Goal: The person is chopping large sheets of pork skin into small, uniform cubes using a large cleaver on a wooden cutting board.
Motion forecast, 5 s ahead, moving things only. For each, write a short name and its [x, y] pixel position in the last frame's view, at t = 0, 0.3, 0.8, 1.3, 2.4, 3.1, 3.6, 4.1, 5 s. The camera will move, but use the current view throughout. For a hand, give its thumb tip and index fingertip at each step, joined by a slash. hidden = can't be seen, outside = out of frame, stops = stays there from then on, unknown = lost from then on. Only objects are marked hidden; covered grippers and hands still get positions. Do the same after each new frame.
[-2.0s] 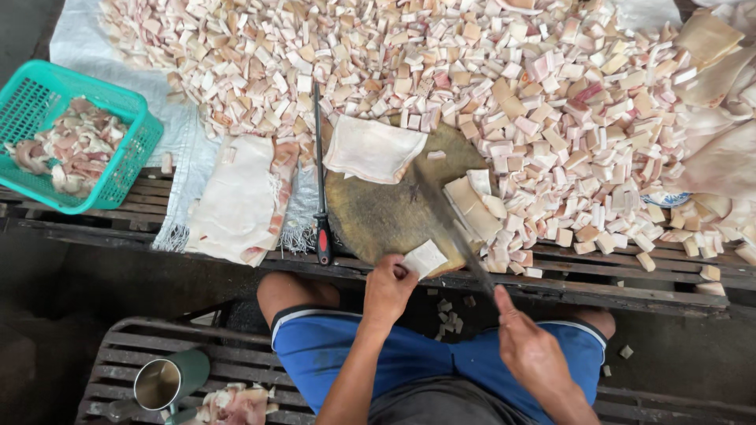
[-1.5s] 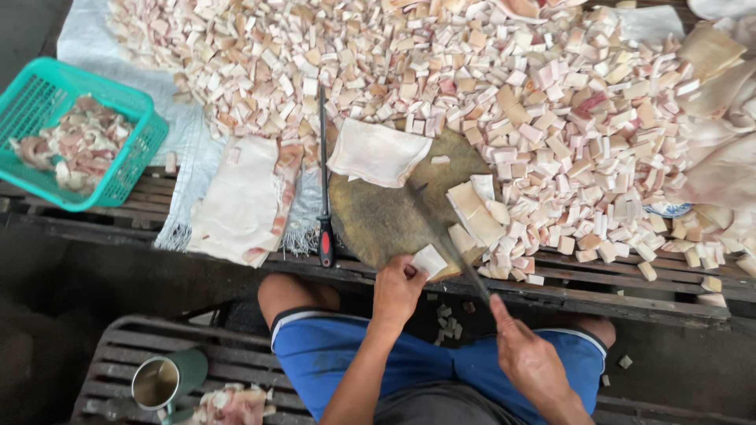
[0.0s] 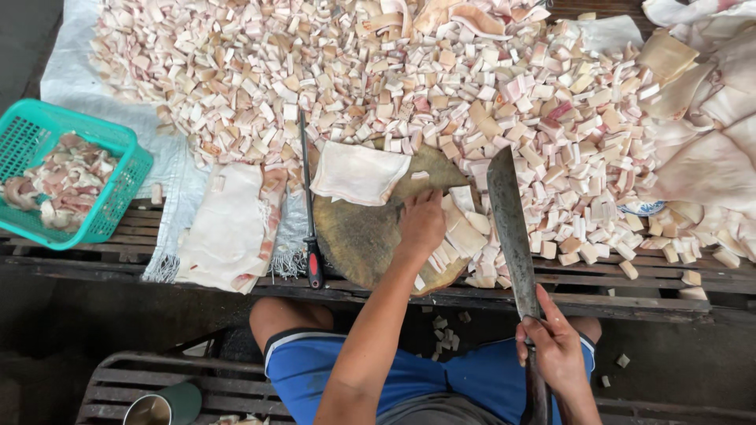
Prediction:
large steel cleaver: [517, 260] [521, 260] [478, 259] [466, 252] [475, 260] [507, 242] [496, 245] [493, 251] [438, 286]
pale pork skin strip: hidden hidden hidden hidden [427, 274] [426, 277] [422, 278] [417, 281] [409, 283]
rectangular pork skin strip: [463, 233] [465, 239] [396, 214] [329, 209] [327, 220] stops
left hand: [441, 214]/[437, 191] [447, 226]/[436, 214] [365, 200]/[364, 199] [309, 203]/[305, 193] [393, 299]/[403, 284] [391, 303]/[403, 292] [392, 300]/[406, 288] [397, 298]/[405, 290] [390, 294]/[399, 288]
right hand: [530, 321]/[539, 285] [529, 324]/[541, 289] [502, 338]/[508, 300] [501, 324]/[499, 286] [507, 339]/[513, 306] [522, 346]/[542, 316] [525, 350]/[535, 321] [525, 354]/[536, 321] [483, 356]/[478, 316]

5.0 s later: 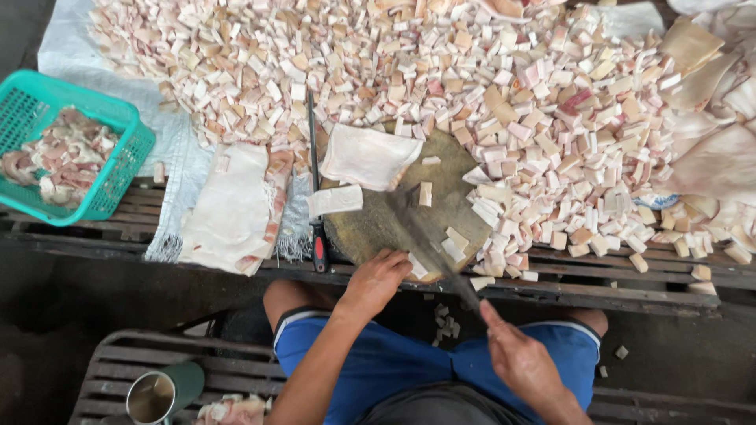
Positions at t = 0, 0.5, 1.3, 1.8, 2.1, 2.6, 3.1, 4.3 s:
large steel cleaver: [446, 269] [551, 234] [479, 270] [533, 219] [519, 227] [472, 235] [479, 237] [517, 214]
rectangular pork skin strip: [334, 201] [334, 201] [321, 199] [334, 197] [422, 214] [433, 252] [430, 256] [425, 255]
left hand: [397, 277]/[406, 270] [464, 205]/[486, 181] [364, 190]/[361, 173] [342, 207]/[317, 199] [409, 221]/[408, 219] [417, 257]/[415, 248] stops
right hand: [491, 338]/[487, 299] [550, 308]/[567, 273] [526, 344]/[528, 306] [549, 295]/[560, 260] [529, 303]/[542, 268] [514, 322]/[520, 283] [518, 326]/[521, 291] [538, 324]/[554, 291]

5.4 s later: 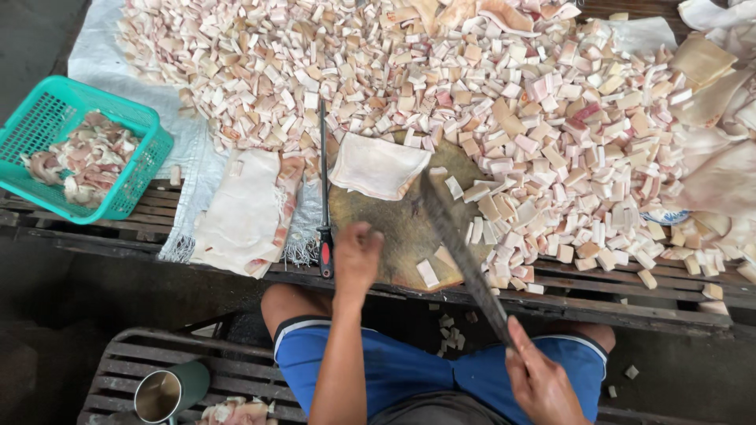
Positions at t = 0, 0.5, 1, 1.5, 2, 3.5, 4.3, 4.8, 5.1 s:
large steel cleaver: [470, 269] [490, 239] [508, 237] [456, 254] [441, 257] [445, 249] [479, 246] [448, 251] [600, 194]
square pork skin sheet: [378, 166] [382, 170] [419, 197] [422, 261] [407, 279] [420, 266] [437, 254] [435, 253] [429, 254]
left hand: [378, 237]/[366, 230] [361, 168]/[338, 156] [402, 206]/[402, 206] [405, 283]/[388, 276] [389, 301]/[384, 297] [402, 287]/[390, 276] [425, 269]/[417, 250] [431, 272]/[416, 261] [427, 274]/[411, 264]
right hand: [509, 359]/[515, 321] [528, 311]/[528, 279] [530, 318]/[541, 281] [501, 334]/[497, 297] [482, 334]/[480, 299] [492, 328]/[493, 292] [508, 320]/[511, 283] [485, 333]/[482, 295] [559, 334]/[599, 321]

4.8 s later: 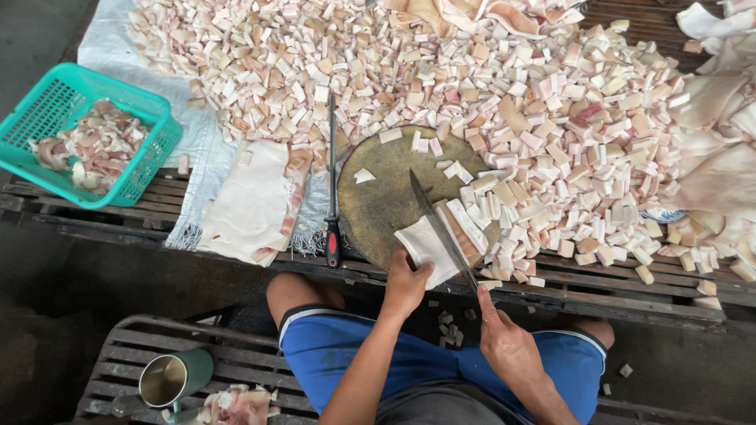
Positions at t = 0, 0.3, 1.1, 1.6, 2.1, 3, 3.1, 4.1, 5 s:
large steel cleaver: [450, 244] [600, 185] [450, 235] [639, 198] [436, 237] [492, 231] [458, 251] [482, 232] [442, 252]
square pork skin sheet: [437, 246] [432, 246] [431, 251] [428, 253] [430, 257] [415, 280] [416, 278] [422, 268] [425, 268]
left hand: [433, 264]/[418, 254] [428, 266]/[413, 257] [431, 270]/[414, 272] [398, 262]/[385, 267] [421, 243]/[410, 225] [393, 273]/[395, 267] [393, 272]/[395, 266] [403, 291]/[397, 273] [411, 285]/[407, 273]
right hand: [485, 325]/[483, 287] [558, 320]/[598, 303] [484, 323]/[487, 288] [556, 334]/[603, 316] [470, 316]/[469, 275] [510, 332]/[525, 302] [497, 337]/[504, 304] [518, 325]/[526, 291] [488, 336]/[484, 299]

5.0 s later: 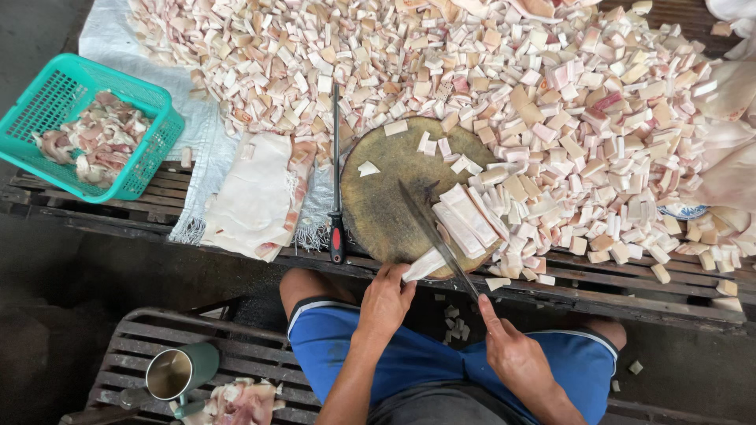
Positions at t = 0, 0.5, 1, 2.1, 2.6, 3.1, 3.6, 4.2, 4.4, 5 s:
large steel cleaver: [444, 248] [452, 250] [462, 248] [547, 231] [468, 293] [472, 252] [477, 232] [439, 264] [475, 239] [483, 233]
narrow pork skin strip: [458, 229] [458, 229] [458, 229] [472, 219] [407, 158] [417, 258] [419, 267] [420, 268] [420, 277] [417, 262]
left hand: [413, 283]/[408, 270] [419, 277]/[412, 265] [423, 274]/[416, 263] [452, 215]/[442, 191] [392, 158]/[389, 148] [398, 264]/[394, 248] [399, 274]/[396, 263] [406, 270]/[399, 261] [408, 268]/[400, 262] [413, 262]/[403, 255]
right hand: [492, 334]/[487, 297] [497, 326]/[499, 295] [494, 329]/[502, 296] [551, 321]/[569, 287] [516, 372]/[515, 332] [508, 322]/[507, 282] [508, 321]/[517, 291] [489, 337]/[485, 298] [516, 330]/[524, 291] [519, 333]/[530, 299]

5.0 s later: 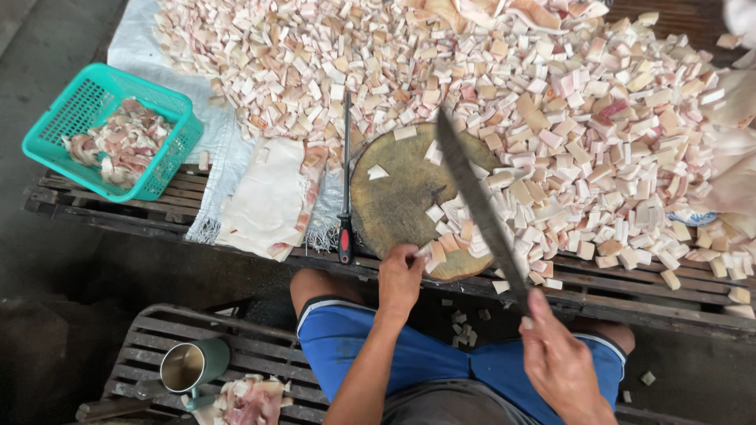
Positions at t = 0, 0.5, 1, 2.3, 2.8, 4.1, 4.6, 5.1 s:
large steel cleaver: [493, 230] [486, 258] [541, 236] [489, 226] [489, 242] [534, 215] [530, 222] [554, 228]
narrow pork skin strip: [497, 215] [497, 215] [496, 212] [440, 250] [436, 254] [438, 254] [436, 254] hidden
left hand: [424, 258]/[415, 252] [424, 257]/[419, 255] [473, 202]/[467, 179] [411, 270]/[422, 262] [406, 277]/[418, 264] [416, 275]/[427, 263] [420, 273]/[425, 265] [459, 204]/[466, 191]
right hand: [527, 330]/[539, 296] [516, 334]/[523, 295] [546, 315]/[564, 281] [525, 314]/[532, 277] [527, 331]/[532, 292] [533, 327]/[556, 298] [530, 328]/[550, 298] [555, 316]/[573, 280]

